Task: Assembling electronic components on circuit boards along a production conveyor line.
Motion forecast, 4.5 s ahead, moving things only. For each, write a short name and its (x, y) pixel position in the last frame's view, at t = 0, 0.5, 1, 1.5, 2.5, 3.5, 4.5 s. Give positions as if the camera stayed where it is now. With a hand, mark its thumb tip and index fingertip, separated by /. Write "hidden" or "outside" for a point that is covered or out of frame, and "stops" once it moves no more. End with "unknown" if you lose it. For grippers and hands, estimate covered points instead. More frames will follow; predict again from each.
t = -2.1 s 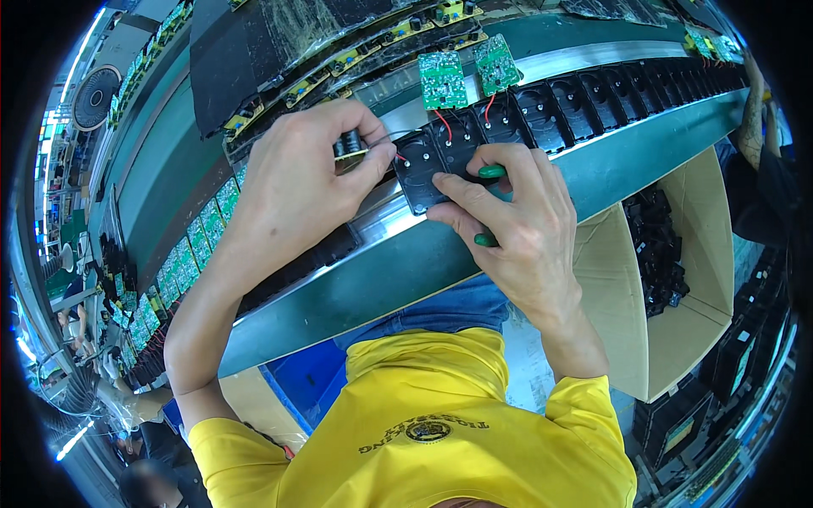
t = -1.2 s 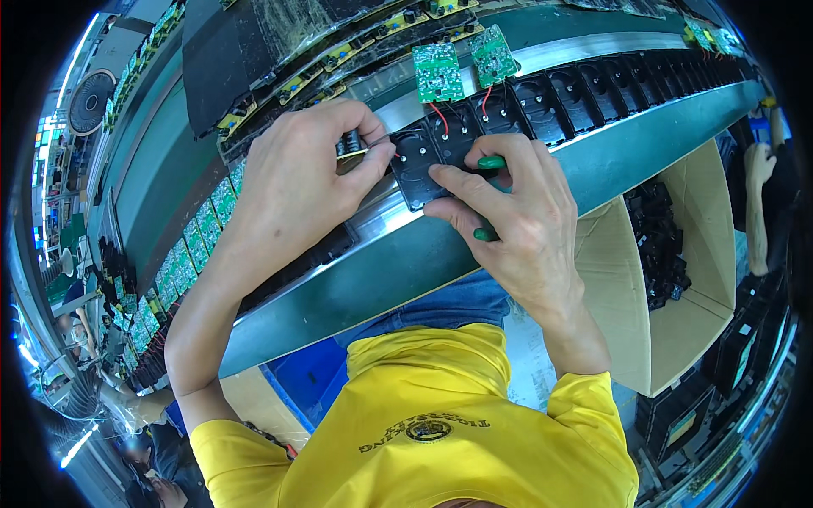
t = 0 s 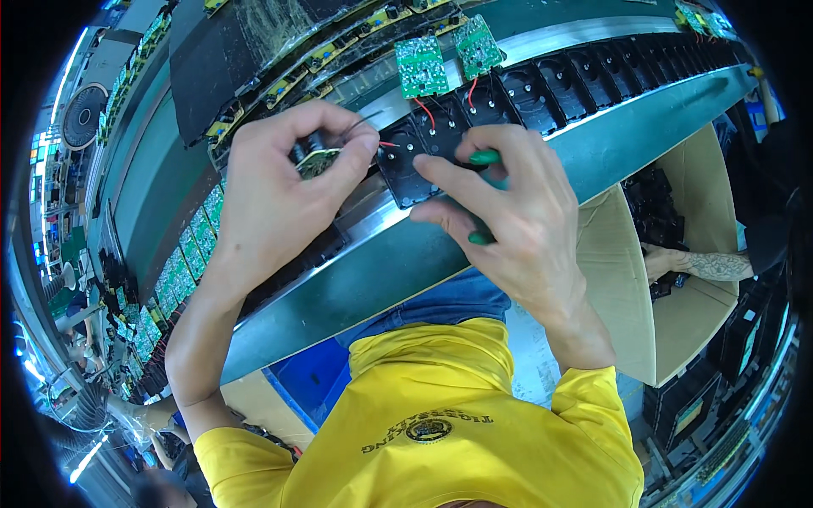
green-handled cutting pliers: (483, 193) (548, 241) (567, 278) (535, 306) (540, 318) (554, 294) (490, 447)
small circuit board with wires: (316, 159) (326, 250) (365, 311) (361, 320) (383, 340) (374, 344) (408, 380)
left hand: (371, 161)/(367, 153) (403, 246)/(412, 238) (425, 289)/(416, 273) (426, 306)/(415, 289) (443, 323)/(435, 314) (440, 326)/(420, 317) (446, 386)/(454, 394)
right hand: (434, 201)/(435, 165) (431, 251)/(429, 217) (783, 232)/(785, 208) (766, 247)/(732, 285) (768, 248)/(713, 335) (746, 273)/(733, 278) outside

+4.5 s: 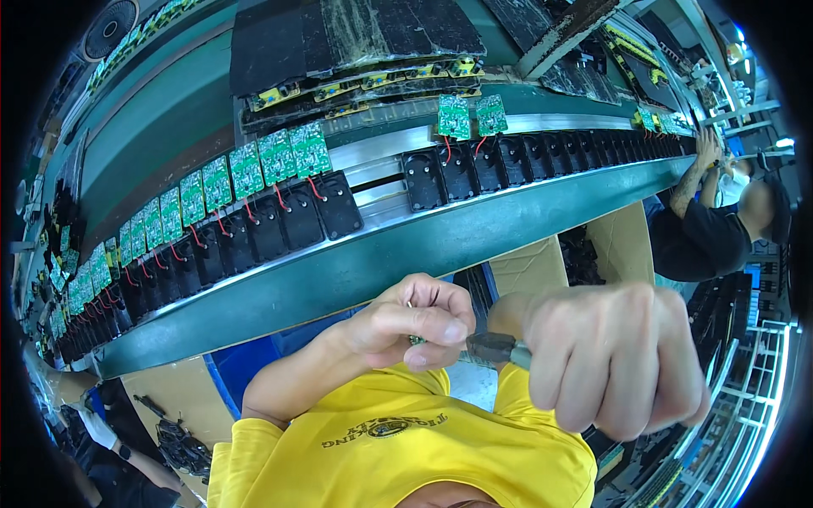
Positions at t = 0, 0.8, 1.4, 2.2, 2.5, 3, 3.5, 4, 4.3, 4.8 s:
green-handled cutting pliers: (514, 352) (521, 246) (460, 222) (462, 223) (462, 222) (461, 222) (487, 137) (451, 137) (437, 159) (463, 215)
small circuit board with wires: (417, 334) (373, 230) (367, 150) (375, 155) (373, 156) (379, 161) (371, 167) (377, 166) (380, 165) (385, 164)
left hand: (452, 337)/(456, 346) (434, 227)/(431, 235) (388, 159)/(376, 156) (396, 163)/(383, 160) (396, 162)/(382, 159) (392, 166)/(385, 157) (385, 168)/(385, 166) (380, 160)/(391, 160) (392, 163)/(396, 161) (393, 164)/(398, 158)
right hand: (661, 391)/(646, 387) (439, 244)/(450, 211) (422, 215)/(432, 195) (423, 216)/(432, 197) unknown

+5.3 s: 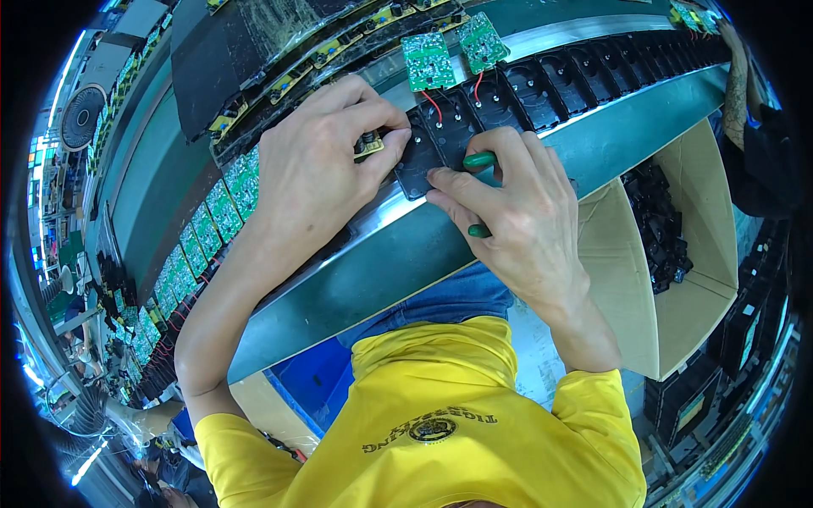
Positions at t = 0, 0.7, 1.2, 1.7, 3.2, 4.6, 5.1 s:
green-handled cutting pliers: (479, 193) (479, 192) (479, 190) (480, 190) (480, 190) (520, 226) (523, 241)
small circuit board with wires: (368, 145) (369, 142) (365, 140) (388, 148) (394, 92) (330, 117) (323, 134)
black plastic housing: (417, 157) (416, 157) (416, 157) (419, 160) (420, 162) (385, 176) (367, 188)
left hand: (395, 131)/(390, 135) (391, 131)/(388, 132) (393, 131)/(388, 134) (398, 133)/(395, 130) (382, 137)/(390, 106) (498, 221)/(486, 182) (518, 226)/(504, 199)

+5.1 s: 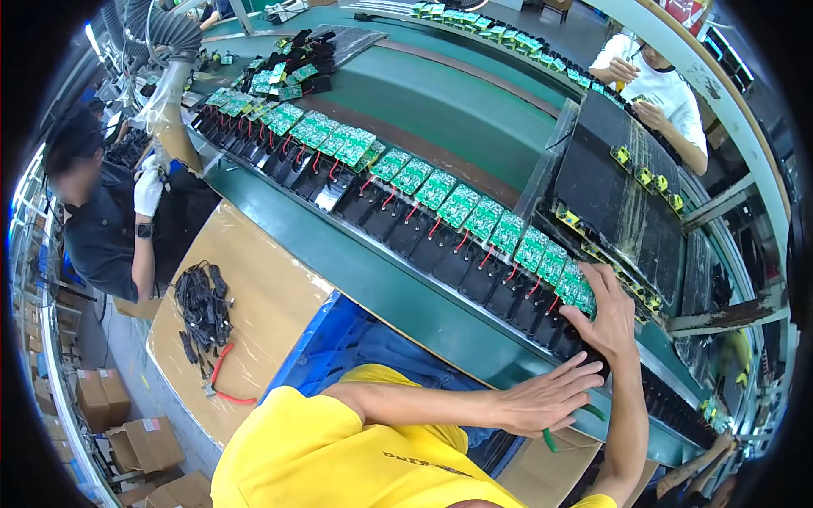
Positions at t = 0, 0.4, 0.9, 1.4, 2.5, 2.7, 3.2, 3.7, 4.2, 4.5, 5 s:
green-handled cutting pliers: (565, 423) (490, 432) (428, 397) (438, 375) (604, 297) (628, 281) (698, 440) hidden hidden hidden (614, 480)
small circuit board with wires: (574, 287) (598, 278) (396, 158) hidden hidden hidden hidden hidden hidden hidden hidden
black plastic housing: (549, 326) (565, 329) (366, 208) hidden hidden hidden hidden hidden hidden hidden hidden
green circuit board wired to black housing: hidden (607, 308) (400, 188) hidden hidden hidden hidden hidden hidden hidden hidden
row of circuit boards wired to housings: (406, 203) (406, 203) (406, 203) (406, 203) (429, 207) (439, 210) (435, 209) (337, 158) (300, 152) (297, 137) (317, 144)
row of black plastic housings: (668, 404) (668, 404) (668, 404) (668, 404) (668, 404) (668, 404) (622, 390) (637, 393) (579, 364) (568, 357) (583, 340)
left hand: (570, 415)/(583, 400) (515, 429)/(531, 415) (464, 391)/(470, 370) (465, 379)/(473, 348) (512, 369)/(525, 362) (513, 350)/(530, 341) (537, 316)/(570, 294) (492, 281)/(530, 247) (422, 243)/(465, 214) (447, 206)/(485, 183) (617, 164)/(628, 146)
right hand: (562, 306)/(583, 266) (580, 300)/(608, 256) (394, 180)/(431, 149) (469, 293)/(521, 199) (563, 276)/(590, 245) (591, 269)/(606, 244) (698, 427)/(702, 430) (672, 343)/(674, 331) (669, 397)/(677, 391) (669, 419)/(684, 414) (649, 476)/(658, 455)

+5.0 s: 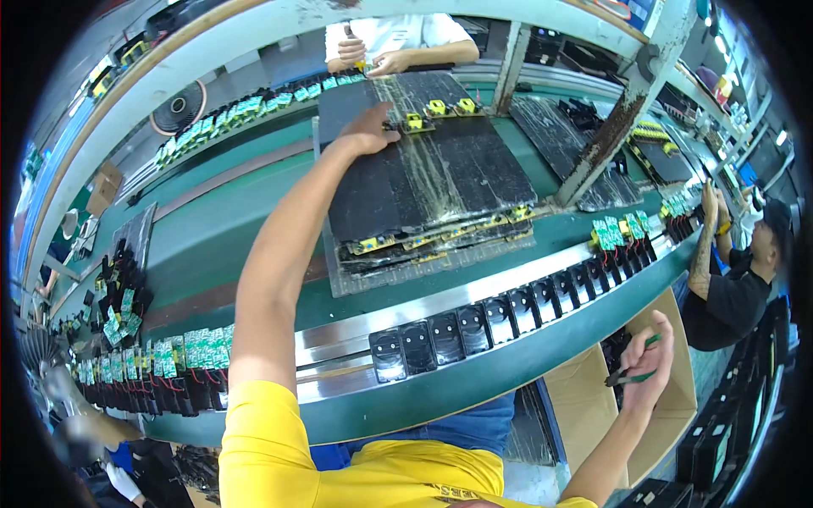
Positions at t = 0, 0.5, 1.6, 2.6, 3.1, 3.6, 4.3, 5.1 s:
green-handled cutting pliers: (635, 364) (527, 314) (427, 375) (433, 374) (433, 373) (433, 373) (452, 361) (386, 342)
small circuit board with wires: (390, 127) (455, 327) (345, 328) (346, 331) (346, 332) (345, 332) (344, 344) hidden
left hand: (391, 133)/(388, 109) (444, 336)/(453, 257) (363, 335)/(363, 335) (360, 335)/(357, 334) (361, 337)/(359, 337) (363, 339)/(358, 336) (360, 343)/(363, 343) (366, 343)/(370, 341)
right hand: (663, 332)/(654, 309) (473, 328)/(461, 296) (404, 372)/(404, 358) (405, 370)/(408, 357) (406, 370)/(408, 356) (406, 371)/(408, 357) (404, 360)/(400, 328) (403, 280)/(374, 289)

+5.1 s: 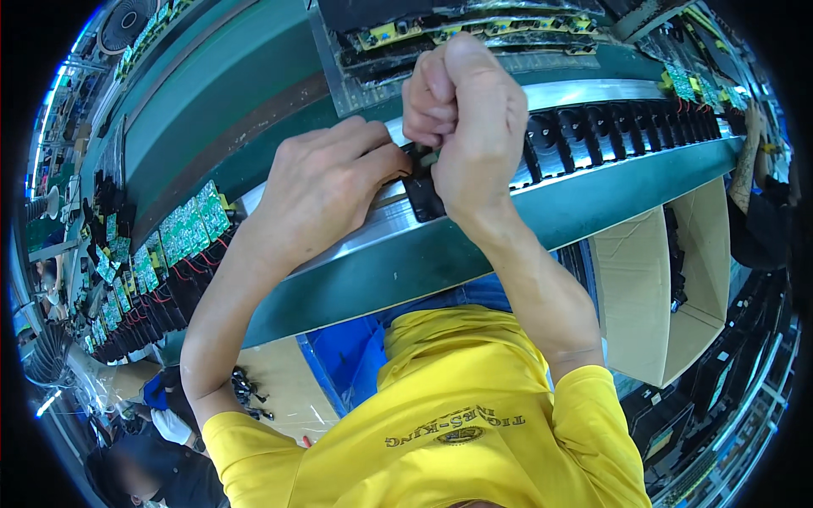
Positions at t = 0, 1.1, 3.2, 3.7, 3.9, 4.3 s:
green-handled cutting pliers: (426, 157) (498, 201) hidden (494, 202) stops
left hand: (388, 173)/(394, 169) (403, 159)/(401, 157) (401, 165)/(402, 165) (403, 165)/(404, 162) (405, 168)/(405, 164) (395, 167)/(401, 159)
right hand: (451, 51)/(400, 72) (452, 209)/(466, 179) unknown

